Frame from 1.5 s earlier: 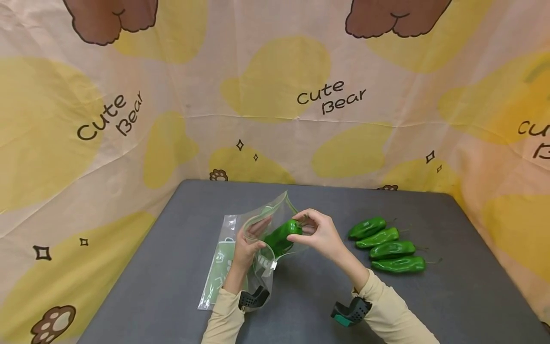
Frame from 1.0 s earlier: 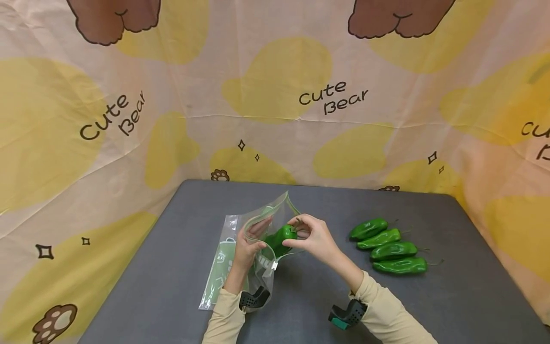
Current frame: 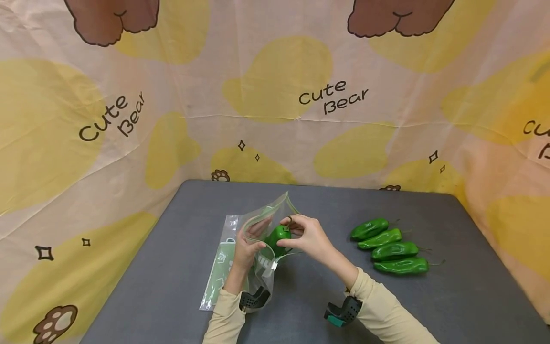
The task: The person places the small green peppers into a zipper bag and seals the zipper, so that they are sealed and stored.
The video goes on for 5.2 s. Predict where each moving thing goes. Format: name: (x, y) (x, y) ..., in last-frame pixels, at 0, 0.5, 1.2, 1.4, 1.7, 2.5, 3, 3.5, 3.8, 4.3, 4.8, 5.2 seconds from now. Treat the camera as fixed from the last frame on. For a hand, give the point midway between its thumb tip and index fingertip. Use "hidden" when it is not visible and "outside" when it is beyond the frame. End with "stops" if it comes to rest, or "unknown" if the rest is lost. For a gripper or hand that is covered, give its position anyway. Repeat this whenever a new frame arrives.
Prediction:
green pepper: (403, 266) (403, 266) (403, 266) (403, 266) (403, 266) (403, 266) (403, 266) (403, 266) (405, 269) (410, 275) (408, 271) (406, 269)
right hand: (275, 236) (273, 235) (289, 222) (304, 219) (337, 216) (422, 231) (429, 243) (418, 252) (415, 255) (417, 265) (418, 273) (419, 277)

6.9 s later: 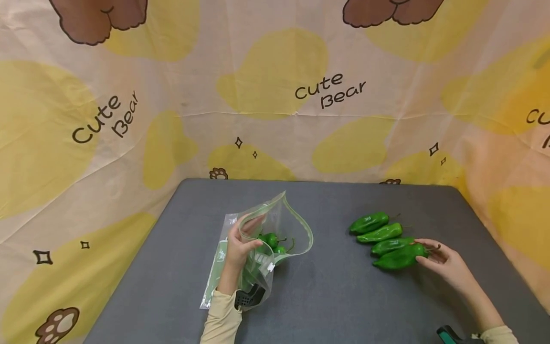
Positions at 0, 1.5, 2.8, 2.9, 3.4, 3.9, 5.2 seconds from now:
green pepper: (400, 257) (390, 247) (370, 227) (368, 226) (363, 225) (358, 222) (337, 221)
right hand: (414, 250) (404, 238) (386, 220) (384, 218) (379, 216) (374, 211) (352, 210)

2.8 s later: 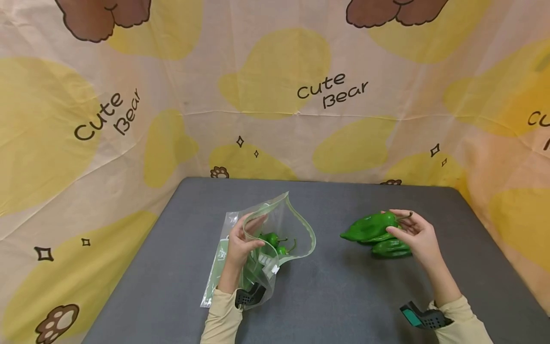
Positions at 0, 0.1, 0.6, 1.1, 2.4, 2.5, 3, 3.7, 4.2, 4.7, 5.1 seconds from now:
green pepper: (371, 227) (370, 226) (365, 224) (360, 221) (339, 221) (334, 223) (320, 231) (298, 237) (289, 239) (285, 239) (277, 245)
right hand: (387, 220) (386, 218) (380, 216) (375, 211) (354, 210) (350, 212) (331, 220) (307, 230) (293, 232) (285, 235) (285, 235)

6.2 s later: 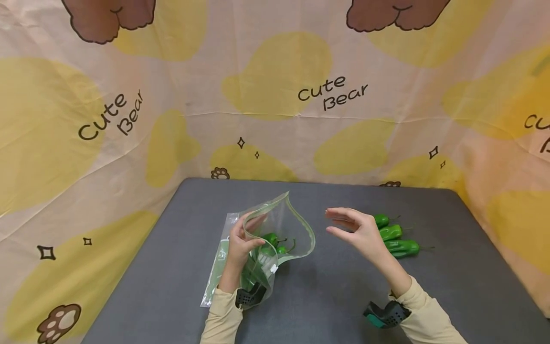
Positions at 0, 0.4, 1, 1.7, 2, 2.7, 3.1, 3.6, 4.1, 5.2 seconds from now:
right hand: (327, 222) (363, 213) (386, 213) (410, 218) (415, 222) (415, 235) (413, 241) (409, 249) (406, 249) (409, 254)

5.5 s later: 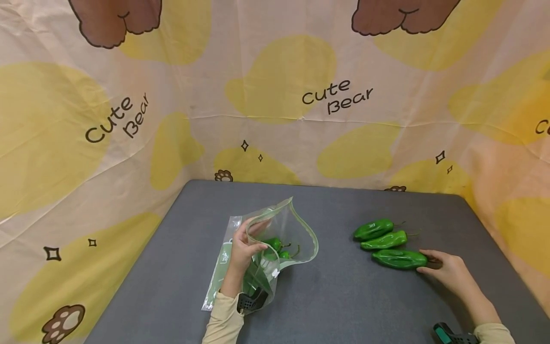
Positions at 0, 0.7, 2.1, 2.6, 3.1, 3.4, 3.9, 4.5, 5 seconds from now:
green pepper: (400, 259) (399, 259) (397, 253) (399, 250) (402, 248) (405, 246) (397, 243) (388, 241) (378, 237)
right hand: (414, 262) (415, 262) (415, 252) (417, 248) (419, 242) (418, 238) (410, 233) (398, 228) (386, 225)

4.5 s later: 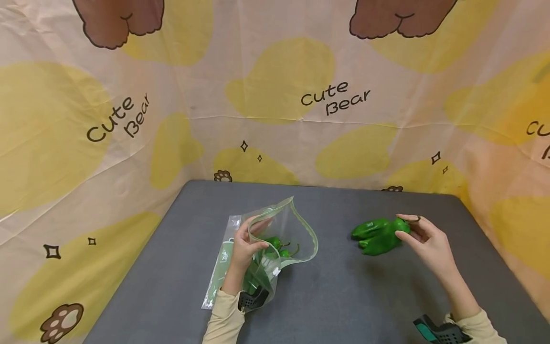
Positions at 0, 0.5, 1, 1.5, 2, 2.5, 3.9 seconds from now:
green pepper: (386, 238) (376, 233) (366, 227) (356, 224) (349, 223) (341, 220) (303, 233)
right hand: (395, 226) (384, 222) (373, 219) (363, 214) (356, 211) (349, 209) (311, 223)

